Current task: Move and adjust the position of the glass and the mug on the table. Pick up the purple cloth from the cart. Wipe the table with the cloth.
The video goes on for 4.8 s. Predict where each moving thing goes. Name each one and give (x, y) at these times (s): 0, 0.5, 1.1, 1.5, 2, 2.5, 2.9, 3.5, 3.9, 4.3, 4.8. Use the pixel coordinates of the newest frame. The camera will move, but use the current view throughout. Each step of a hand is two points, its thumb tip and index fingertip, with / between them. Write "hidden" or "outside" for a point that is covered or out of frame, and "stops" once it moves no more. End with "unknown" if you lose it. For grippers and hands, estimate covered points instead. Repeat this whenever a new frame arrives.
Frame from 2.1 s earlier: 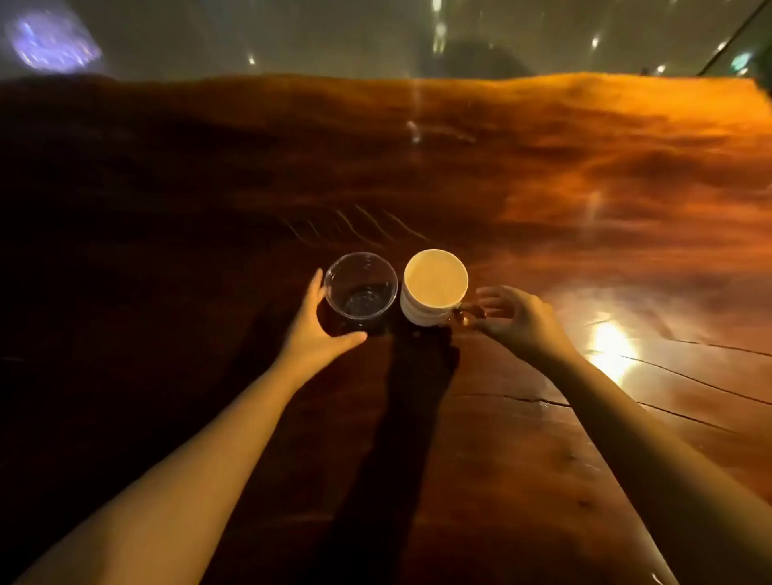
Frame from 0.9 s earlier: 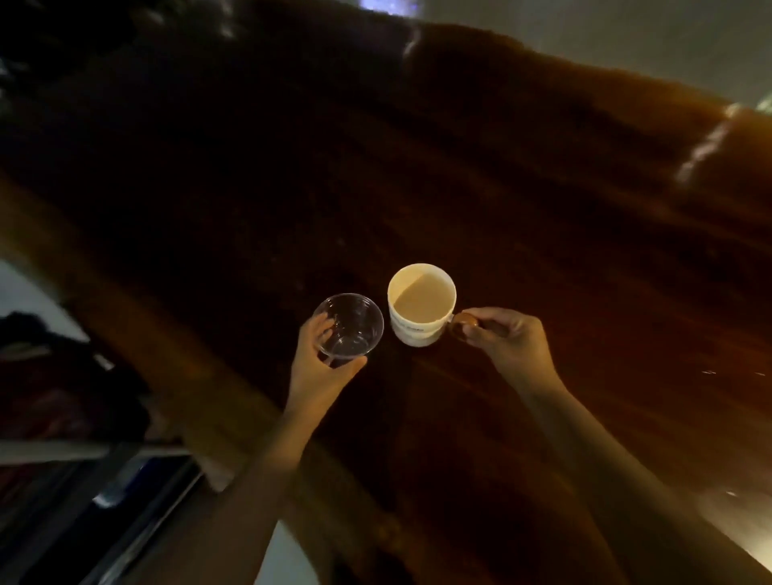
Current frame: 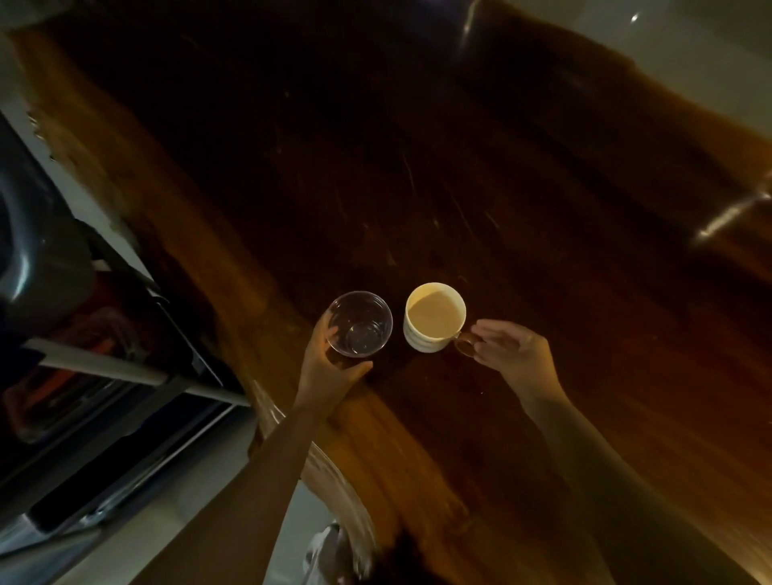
purple cloth: hidden outside outside outside (386, 276) outside outside outside outside outside outside
left hand: (369, 365)/(331, 308) (145, 355)/(101, 305) outside outside (351, 307)/(372, 247) outside outside (713, 401)/(723, 366) (700, 384)/(687, 343) (689, 384)/(685, 342) (695, 384)/(694, 344)
right hand: (477, 347)/(476, 323) (187, 274)/(170, 248) outside outside (437, 295)/(417, 240) outside outside outside outside outside (759, 373)/(761, 345)

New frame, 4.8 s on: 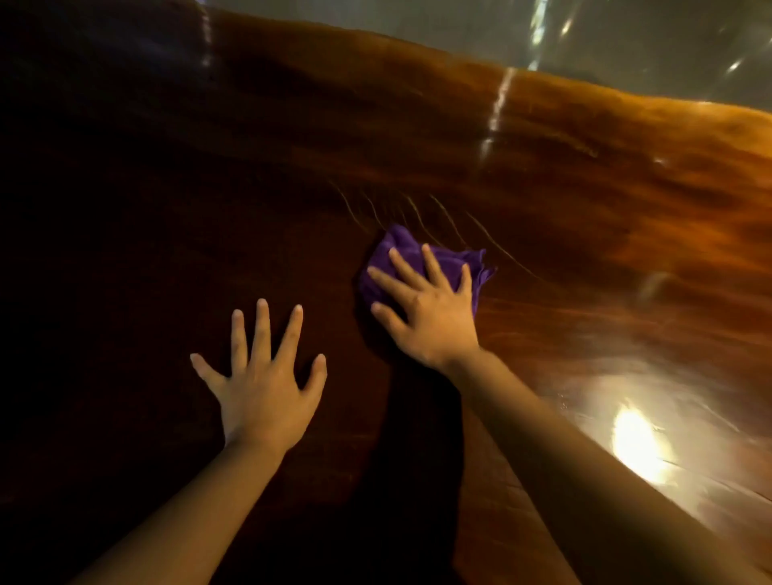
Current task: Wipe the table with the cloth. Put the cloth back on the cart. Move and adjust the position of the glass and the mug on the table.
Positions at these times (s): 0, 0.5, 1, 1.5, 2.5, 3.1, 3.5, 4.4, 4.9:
purple cloth: (422, 277) (396, 563) outside outside hidden hidden hidden hidden hidden
left hand: (320, 356)/(294, 306) (312, 361)/(290, 315) outside/(393, 575) outside unknown
right hand: (370, 302)/(371, 264) outside/(333, 533) outside outside unknown

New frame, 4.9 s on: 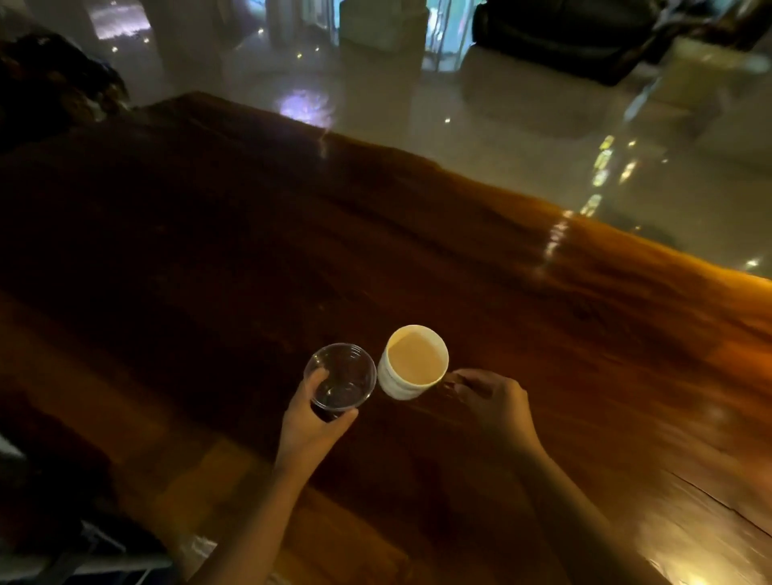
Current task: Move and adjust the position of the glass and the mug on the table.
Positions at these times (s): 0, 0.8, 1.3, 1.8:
clear glass cup: (339, 381) (655, 357) (637, 324) (630, 329)
white mug with brown handle: (413, 362) outside (697, 348) (685, 350)
left hand: (357, 413)/(326, 367) (663, 394)/(642, 332) (637, 348)/(624, 305) (629, 352)/(621, 313)
right hand: (456, 387)/(447, 375) outside (743, 370)/(739, 362) (725, 369)/(721, 365)

